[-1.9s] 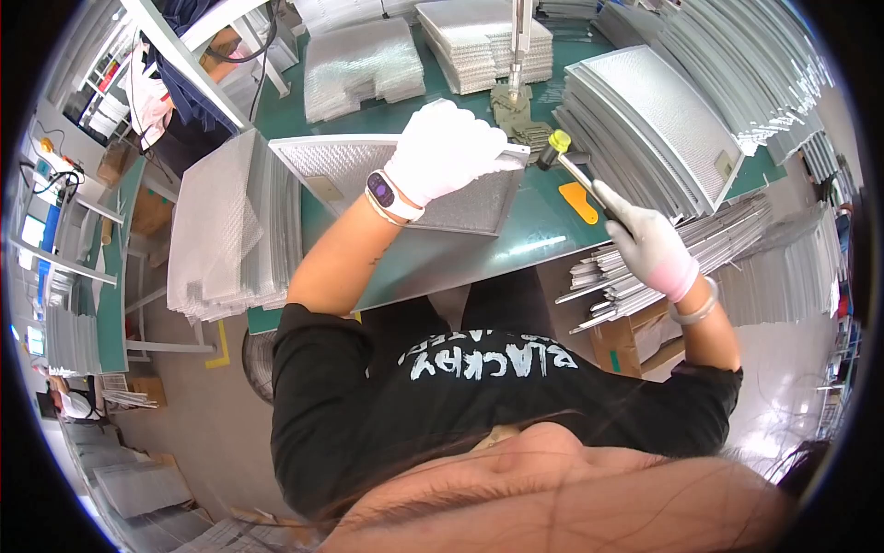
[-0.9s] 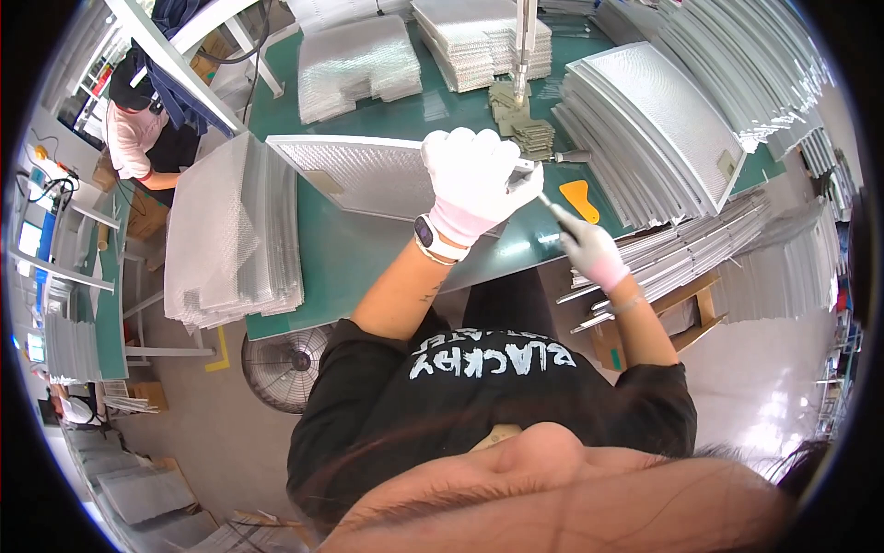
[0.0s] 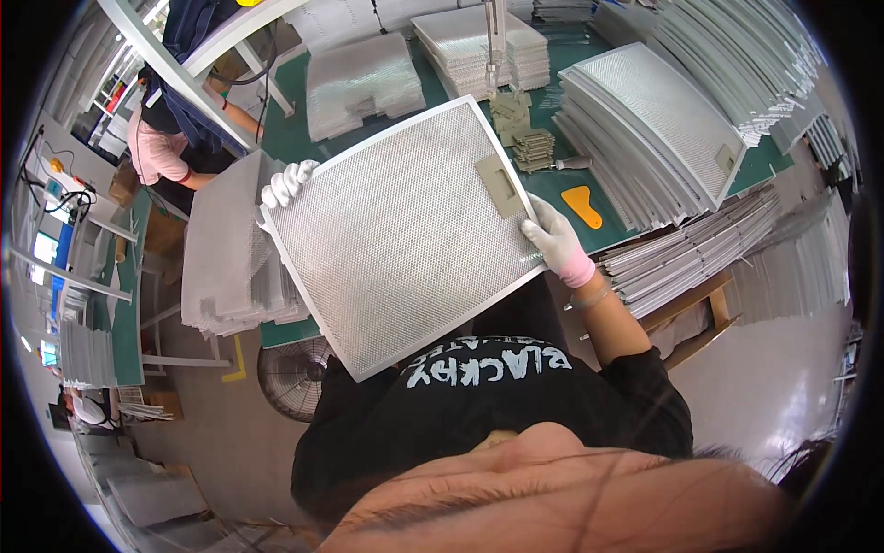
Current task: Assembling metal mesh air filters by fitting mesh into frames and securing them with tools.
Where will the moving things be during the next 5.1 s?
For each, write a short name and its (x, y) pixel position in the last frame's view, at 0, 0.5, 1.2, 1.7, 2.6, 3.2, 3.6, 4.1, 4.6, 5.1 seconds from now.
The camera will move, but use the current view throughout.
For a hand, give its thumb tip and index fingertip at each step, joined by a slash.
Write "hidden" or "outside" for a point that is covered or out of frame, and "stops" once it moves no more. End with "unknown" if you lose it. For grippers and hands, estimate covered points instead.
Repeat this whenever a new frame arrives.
framed metal mesh filter: (403, 232) (418, 247) (673, 119) stops
coarse corrugated mesh sheet: (221, 238) (221, 238) (221, 238) (224, 234) (367, 220) (411, 220) (522, 207) (414, 207) (404, 209) (406, 214)
fine flat mesh sheet: hidden hidden hidden hidden (214, 255) (218, 249) (393, 220) (426, 221) stops
left hand: (255, 226)/(269, 210) (271, 200)/(290, 198) (311, 273)/(300, 251) (265, 292)/(228, 265) (441, 307)/(435, 275) (181, 284)/(175, 287) (479, 285)/(458, 276) (366, 242)/(354, 225) (376, 248)/(342, 220) (383, 252)/(355, 224)
right hand: (523, 223)/(517, 192) (566, 196)/(520, 205) (752, 206)/(759, 182) (732, 176)/(739, 168) (468, 256)/(455, 227) (509, 232)/(495, 203) (584, 224)/(562, 198) (503, 220)/(499, 187) (470, 223)/(492, 182) (471, 227)/(494, 185)

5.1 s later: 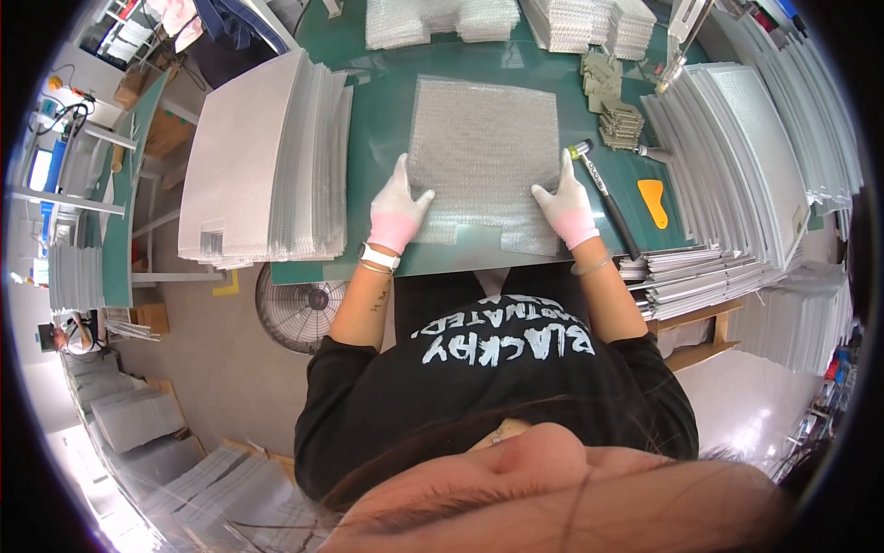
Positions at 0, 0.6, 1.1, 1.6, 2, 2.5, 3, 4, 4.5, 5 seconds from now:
coarse corrugated mesh sheet: (486, 163) (486, 159) (474, 149) (474, 149) (474, 149) (474, 149) hidden hidden hidden hidden
shiny corrugated mesh sheet: hidden outside outside outside outside (463, 87) (468, 143) (474, 184) (477, 186) (474, 194)
olive plastic latch: hidden hidden hidden hidden hidden hidden hidden (621, 121) (498, 295) (497, 282)
left hand: (431, 191)/(402, 153) (428, 186)/(401, 140) (428, 218)/(408, 178) (427, 192)/(409, 153) (432, 177)/(411, 139) (401, 206)/(381, 170) (437, 200)/(399, 159) (443, 240)/(437, 194) (453, 269)/(466, 270) (468, 276)/(479, 284)
right hand: (536, 186)/(570, 148) (543, 187)/(562, 163) outside/(582, 1) outside (610, 51)/(653, 27) (579, 179)/(611, 126) (535, 190)/(557, 146) (634, 122)/(623, 107) (504, 291)/(492, 285) (499, 279)/(494, 281)

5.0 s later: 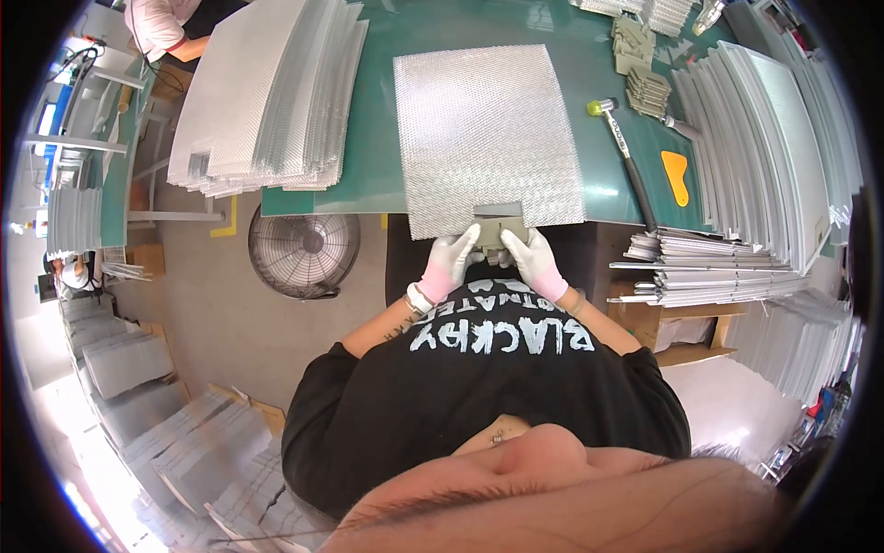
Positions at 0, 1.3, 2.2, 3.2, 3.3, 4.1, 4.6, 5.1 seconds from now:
shiny corrugated mesh sheet: (486, 138) (504, 167) (494, 91) (494, 91) (494, 91) (470, 105) (457, 66) (463, 76)
olive plastic latch: (500, 232) (547, 249) (506, 152) (506, 152) (506, 152) (444, 172) (455, 126) (466, 133)
bendable aluminium frame strip: hidden hidden (662, 288) (592, 217) (590, 214) (570, 237) (552, 228) (560, 211)
left hand: (470, 226)/(481, 236) (544, 231)/(558, 190) (519, 271)/(539, 258) (404, 247)/(418, 259) (409, 249)/(419, 252) (506, 180)/(523, 176) (528, 113)/(541, 117) (537, 150)/(551, 142)
right hand: (503, 233)/(497, 235) (560, 235)/(554, 233) (619, 270)/(619, 263) (615, 83)/(600, 83) (606, 84)/(591, 83) (576, 188)/(590, 149) (551, 162)/(549, 130) (538, 114)/(542, 114)

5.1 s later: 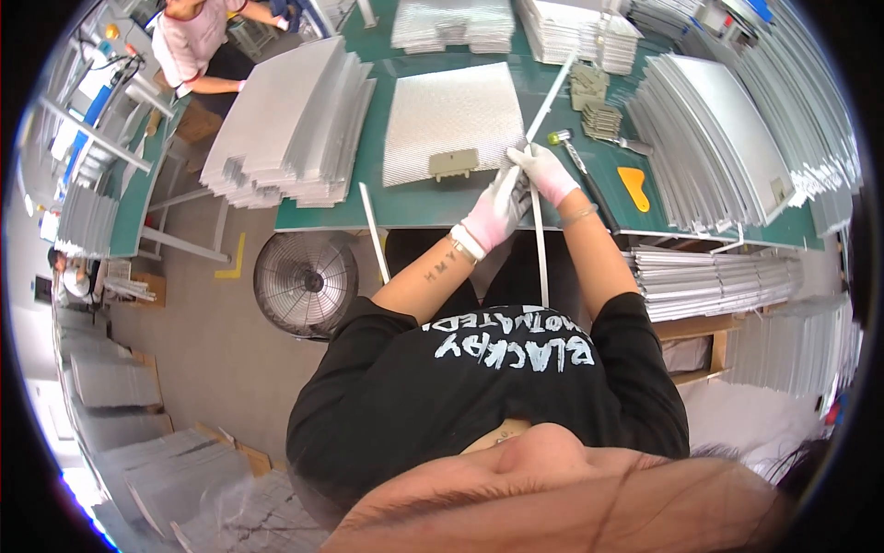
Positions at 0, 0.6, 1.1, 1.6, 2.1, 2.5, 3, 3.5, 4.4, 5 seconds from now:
shiny corrugated mesh sheet: (453, 122) (457, 133) (451, 80) outside (476, 44) (480, 50) (484, 114) (481, 120) (487, 238) (487, 252)
olive plastic latch: (453, 163) (465, 168) (464, 173) (475, 50) (481, 137) (478, 129) (477, 164) (477, 171) (473, 159) (475, 170)
bendable aluminium frame strip: (539, 235) (552, 238) (562, 238) (573, 151) (576, 125) (576, 130) (587, 135) (580, 130) (589, 199) (589, 206)
left hand: (512, 177)/(524, 171) (388, 177)/(389, 164) (350, 193)/(346, 171) (370, 67)/(363, 49) (414, 139)/(408, 122) (389, 76)/(380, 58) (407, 138)/(403, 121) (405, 133)/(402, 112) (423, 232)/(450, 208) (413, 207)/(422, 194)
right hand: (514, 150)/(518, 152) (530, 157)/(531, 159) (559, 158)/(554, 137) (580, 54)/(588, 68) (556, 125)/(552, 111) (583, 60)/(582, 57) (570, 129)/(573, 115) (572, 119)/(569, 101) (620, 245)/(614, 236) (611, 237)/(615, 233)

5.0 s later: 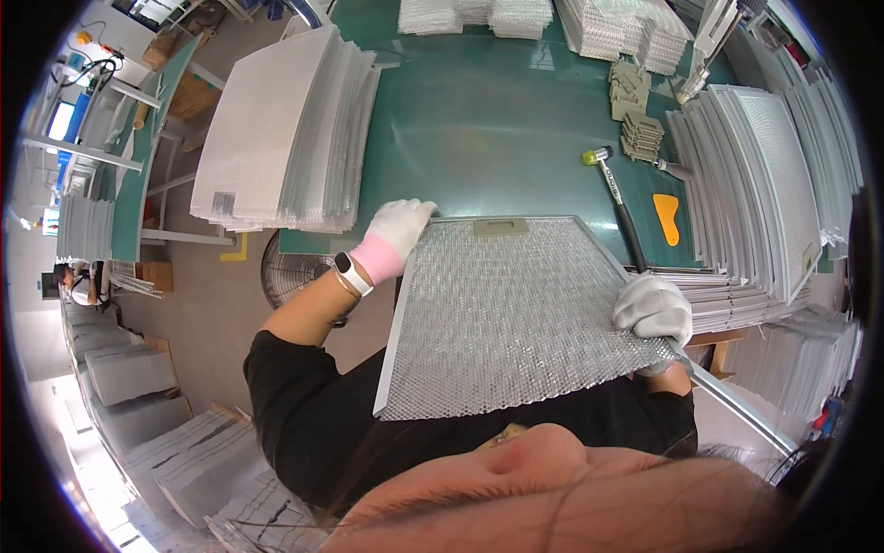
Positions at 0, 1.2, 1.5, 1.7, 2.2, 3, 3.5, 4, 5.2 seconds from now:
mallet with yellow tip: (619, 205) (619, 205) (619, 205) (619, 205) (619, 205) (619, 205) (619, 205) (619, 205) (664, 218)
shiny corrugated mesh sheet: (508, 312) (500, 125) (498, 137) (495, 146) (500, 152) (493, 167) (491, 163) (478, 169) (466, 152)
olive plastic latch: (500, 228) (488, 202) (488, 209) (484, 212) (498, 219) (489, 240) (483, 238) (474, 241) (383, 150)
bendable aluminium frame strip: (619, 270) (614, 174) (615, 178) (616, 183) (625, 183) (640, 207) (627, 205) (618, 206) (484, 216)
left hand: (425, 230)/(434, 214) (441, 178)/(398, 157) (412, 154)/(396, 121) (375, 108)/(366, 95) (373, 123)/(368, 105) (389, 107)/(326, 72) (394, 87)/(351, 66) (373, 98)/(336, 77) (622, 189)/(635, 178)
right hand: (637, 347)/(642, 329) (628, 89)/(637, 119) (633, 93)/(640, 122) (637, 107)/(644, 130) (642, 117)/(665, 61) (579, 130)/(518, 83) (583, 114)/(508, 67) (568, 122)/(501, 82) (655, 254)/(660, 226)

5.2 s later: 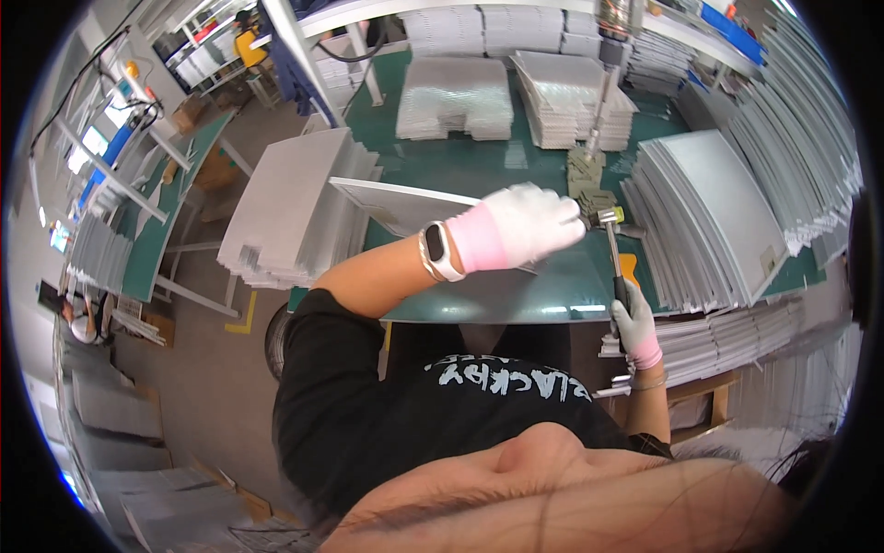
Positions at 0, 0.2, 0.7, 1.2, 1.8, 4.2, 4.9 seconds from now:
mallet with yellow tip: (617, 270) (651, 267) (638, 226) (593, 260) (582, 253) stops
shiny corrugated mesh sheet: (435, 218) (441, 207) (454, 198) stops
olive plastic latch: (378, 214) (385, 202) (389, 191) (386, 194) (391, 187) stops
bendable aluminium frame strip: (449, 265) (479, 254) (457, 245) (454, 241) (456, 241) (438, 236) (438, 237)
electric drill with guide attachment: (615, 21) (615, 21) (615, 21) (615, 21) (614, 54) (641, 111) (664, 90)
left hand: (554, 236)/(563, 225) (563, 236)/(572, 187) (572, 200)/(554, 196) (573, 205)/(555, 201) (571, 189)/(558, 187) (541, 201)/(559, 167) (553, 212)/(561, 180)
right hand: (615, 304)/(619, 280) (650, 306)/(655, 271) (657, 275)/(654, 221) (606, 293)/(603, 257) outside (706, 77)/(679, 55) (720, 11)/(699, 4)

